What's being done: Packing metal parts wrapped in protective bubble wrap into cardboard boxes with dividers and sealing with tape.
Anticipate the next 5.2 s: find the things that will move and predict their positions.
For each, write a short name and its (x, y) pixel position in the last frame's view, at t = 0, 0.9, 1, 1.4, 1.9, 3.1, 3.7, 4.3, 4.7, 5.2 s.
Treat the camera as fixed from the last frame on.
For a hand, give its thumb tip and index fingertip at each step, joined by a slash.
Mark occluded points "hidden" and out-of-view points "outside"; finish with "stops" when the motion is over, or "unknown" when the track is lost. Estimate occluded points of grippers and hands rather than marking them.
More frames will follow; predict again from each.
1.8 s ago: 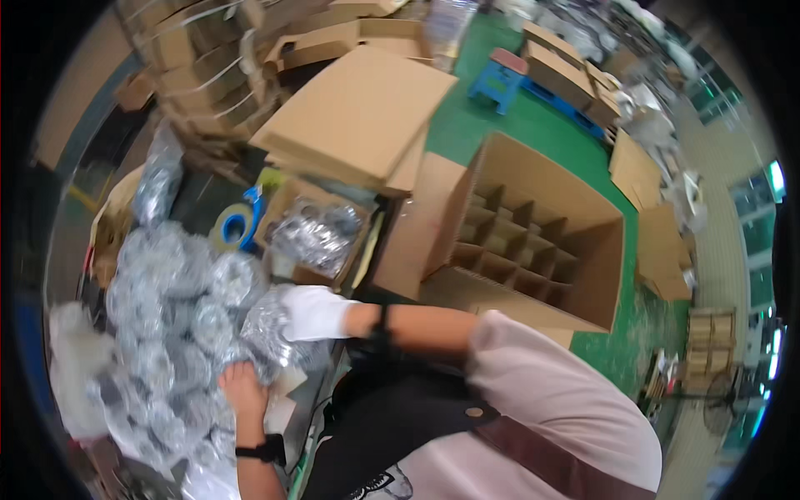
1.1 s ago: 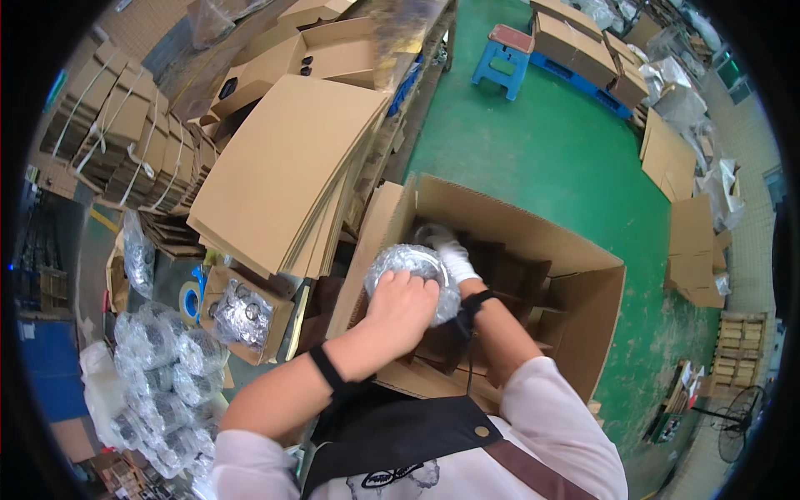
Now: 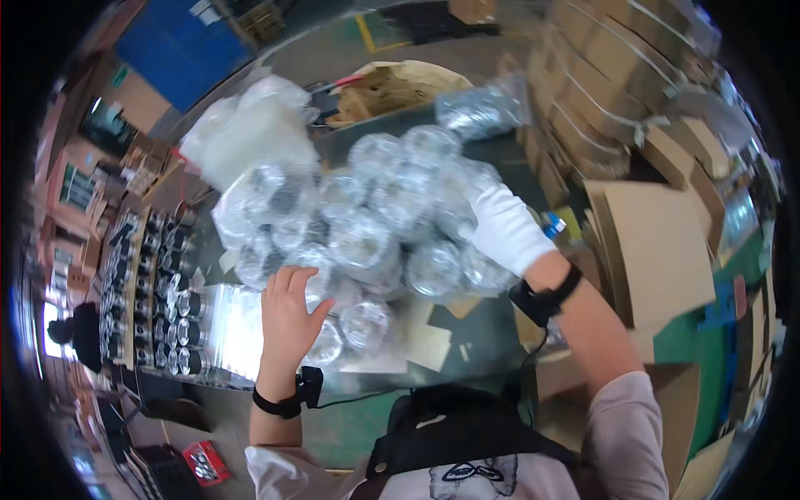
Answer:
bubble-wrapped metal part: (465, 194) (630, 417) (593, 410) stops
bubble-wrapped metal part: (310, 272) (342, 225) (486, 299) (668, 421) (647, 427) hidden hidden (645, 416) stops
bubble-wrapped metal part: (360, 241) (360, 241) (360, 241) (360, 241) (360, 241) (360, 241) (369, 253) (632, 436) (620, 422) (612, 428)
bubble-wrapped metal part: hidden hidden hidden hidden hidden (305, 274) (306, 262) (483, 314) (645, 451) (584, 440)
left hand: (325, 301)/(312, 272) (338, 196)/(319, 180) (511, 304)/(460, 236) (651, 426)/(664, 414) (631, 434)/(635, 435) (364, 350)/(363, 324) (321, 303)/(315, 272) (474, 353)/(450, 288) (624, 462)/(639, 442) (573, 442)/(574, 437)
right hand: (475, 226)/(485, 214) (629, 425)/(623, 422) (588, 415)/(588, 415) (606, 450)/(600, 435) outside/(615, 499) (706, 468)/(708, 432) (365, 266)/(369, 264) (634, 435)/(636, 434) (610, 423)/(609, 419) (646, 481)/(648, 474)

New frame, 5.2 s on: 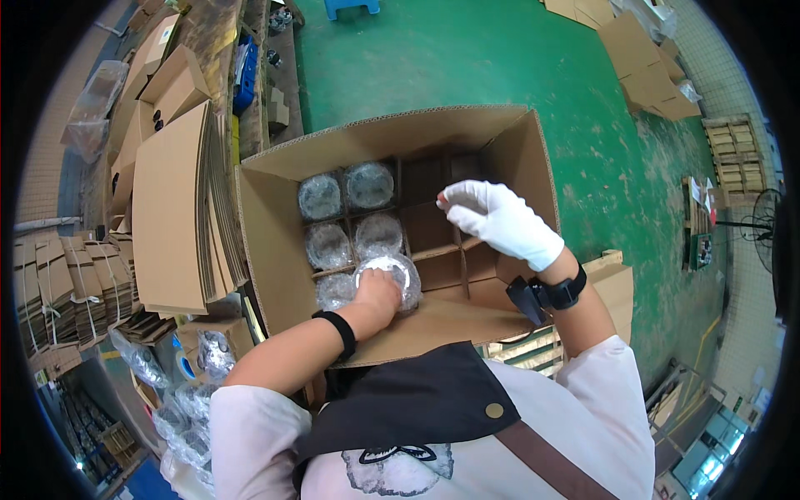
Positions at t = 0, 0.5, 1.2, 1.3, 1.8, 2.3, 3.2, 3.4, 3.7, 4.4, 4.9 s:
bubble-wrapped metal part: hidden hidden (222, 394) (236, 407) (407, 175) (414, 180) stops
bubble-wrapped metal part: hidden hidden (275, 466) (275, 459) (256, 454) (403, 237) hidden hidden hidden (427, 231) (427, 231)
bubble-wrapped metal part: (229, 430) (229, 430) (229, 430) (229, 430) (229, 430) (229, 430) (229, 430) (229, 430) (230, 420) (484, 163) (465, 170)
bubble-wrapped metal part: (293, 491) (293, 491) (293, 491) (293, 491) (293, 491) (293, 491) (293, 491) (293, 491) (298, 474) (255, 430) (441, 250)
left hand: (386, 300)/(388, 289) (205, 464)/(204, 443) (300, 462)/(289, 460) (303, 455)/(290, 454) (262, 461)/(248, 459) (402, 269)/(397, 251) (299, 455)/(285, 456) (319, 488)/(300, 497) (317, 468)/(304, 474) (258, 450)/(245, 442) (438, 284)/(425, 268)
right hand: (450, 213)/(444, 201) (301, 358)/(286, 344) (235, 405)/(233, 397) (237, 413)/(237, 398) (410, 184)/(415, 159) (419, 125)/(417, 111) (275, 421)/(269, 415) (248, 456)/(240, 448) (241, 428)/(238, 423) (472, 163)/(476, 158) (471, 146)/(462, 130)

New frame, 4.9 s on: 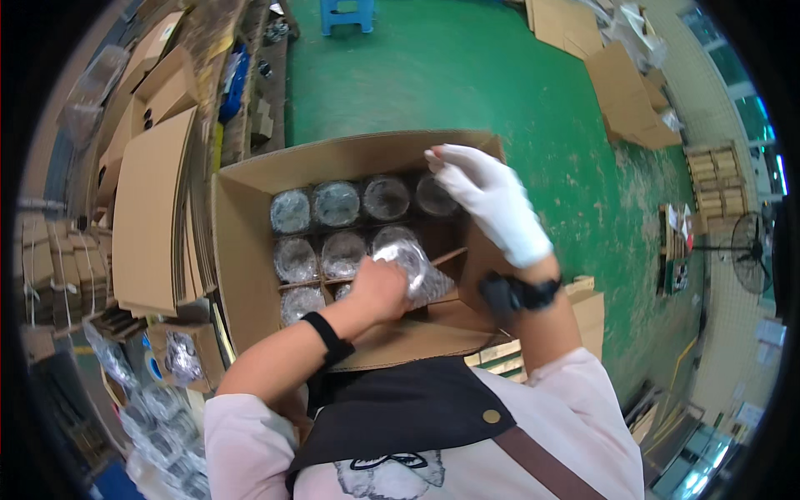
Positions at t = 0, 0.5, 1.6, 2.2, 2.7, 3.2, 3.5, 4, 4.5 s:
bubble-wrapped metal part: (410, 269) (418, 302) (404, 303) stops
bubble-wrapped metal part: (159, 393) (159, 393) (159, 393) (159, 399) (188, 419) (445, 228) (449, 231) (451, 238) (451, 238)
bubble-wrapped metal part: hidden hidden hidden (161, 443) (161, 439) (150, 447) (237, 377) (440, 278) (466, 297)
left hand: (405, 302)/(394, 285) (403, 316)/(404, 311) (204, 376)/(201, 376) (182, 445)/(161, 440) (184, 437)/(163, 437) (166, 341)/(144, 347) (180, 401)/(195, 370) (435, 315)/(444, 276) (451, 317)/(463, 311)
right hand: (443, 170)/(438, 155) (532, 272)/(530, 257) (361, 293)/(353, 286) (169, 410)/(168, 404) (188, 418)/(190, 399) (443, 239)/(451, 221) (442, 233)/(442, 232) (558, 181)/(551, 161) (568, 317)/(568, 307)

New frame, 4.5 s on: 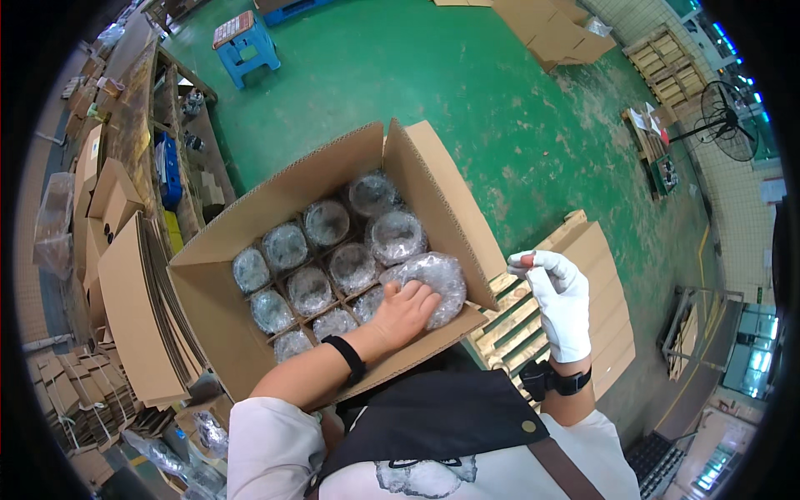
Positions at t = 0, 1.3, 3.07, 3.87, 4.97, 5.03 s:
bunch of bagged rings and fittings: hidden hidden (221, 417) (175, 422) (265, 331) (261, 333)
left hand: (424, 311)/(433, 301) (225, 468)/(207, 443) (236, 409)/(209, 399) (186, 430)/(177, 407) (260, 335)/(272, 316) (256, 339)/(265, 317)
right hand: (530, 269)/(525, 259) (402, 248)/(392, 234) (219, 421)/(209, 345) (195, 429)/(193, 411) (298, 277)/(310, 275) (283, 320)/(294, 307)

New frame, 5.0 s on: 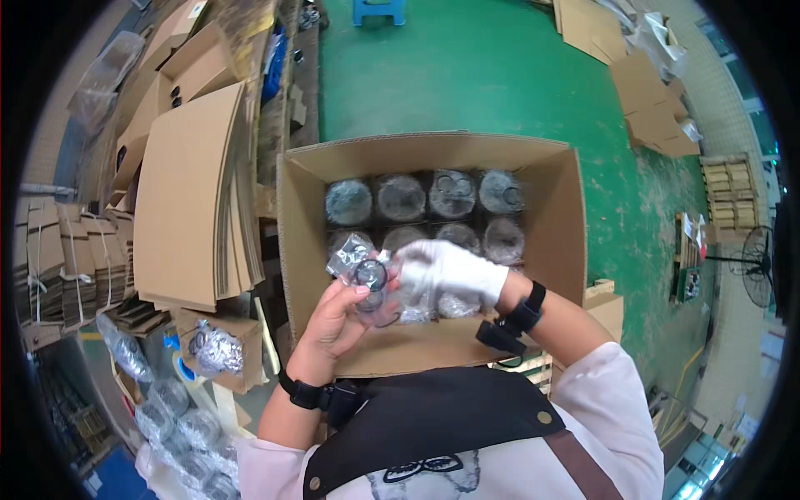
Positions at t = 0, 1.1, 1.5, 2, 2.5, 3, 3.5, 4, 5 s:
bunch of bagged rings and fittings: (366, 275) (324, 306) (330, 319) (349, 339) (343, 330) hidden hidden hidden hidden
bunch of bagged rings and fittings: hidden hidden hidden hidden hidden hidden (227, 345) (187, 352) (342, 289)
left hand: (364, 280)/(373, 260) (344, 320)/(342, 299) (342, 329)/(345, 301) (353, 339)/(361, 327) (347, 342)/(337, 304) (325, 351)/(331, 337) (241, 344)/(216, 333) (192, 362)/(190, 353) (339, 306)/(342, 287)
right hand: (401, 272)/(400, 262) (337, 269)/(342, 269) (325, 236)/(325, 244) (327, 216)/(331, 214) (359, 249)/(362, 242) (417, 249)/(428, 238) (402, 280)/(401, 254) (316, 298)/(313, 267) (496, 225)/(495, 230)

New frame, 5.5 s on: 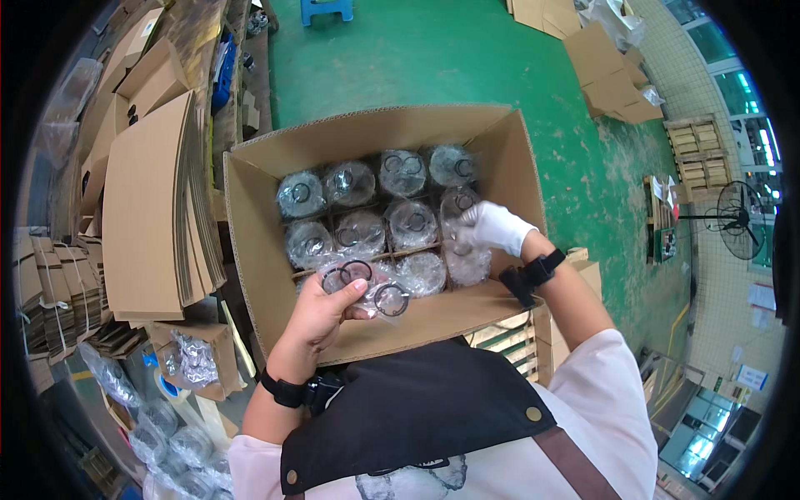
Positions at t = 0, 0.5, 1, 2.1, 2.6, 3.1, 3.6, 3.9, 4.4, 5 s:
bunch of bagged rings and fittings: (362, 285) (333, 287) (271, 316) hidden hidden hidden hidden hidden hidden hidden
flat cardboard sheet: (144, 203) (144, 203) (144, 203) (239, 350) (384, 240) (392, 218) (392, 218) hidden hidden hidden
large cardboard box with dividers: (385, 231) (385, 231) (385, 231) (385, 231) (385, 231) (388, 224) (352, 201) (357, 202) (317, 243) (309, 295)
blue tape dispenser with tape roll: (166, 379) (166, 379) (166, 379) (166, 379) (166, 379) (166, 379) (166, 379) (166, 379) (166, 379) (185, 397)
left hand: (366, 279)/(368, 269) (332, 281)/(346, 272) (283, 321)/(263, 311) (132, 499)/(115, 485) (174, 276)/(181, 235) (369, 270)/(315, 259) (378, 324)/(359, 286) (367, 235)/(351, 215) (357, 252)/(336, 224) (239, 307)/(216, 299)
right hand: (455, 240)/(463, 236) (393, 299)/(381, 272) (287, 321)/(288, 313) (384, 341)/(290, 254) (425, 308)/(409, 285) (487, 268)/(486, 216) (452, 234)/(428, 218) (408, 116)/(408, 106) (284, 331)/(266, 311) (182, 386)/(169, 372)

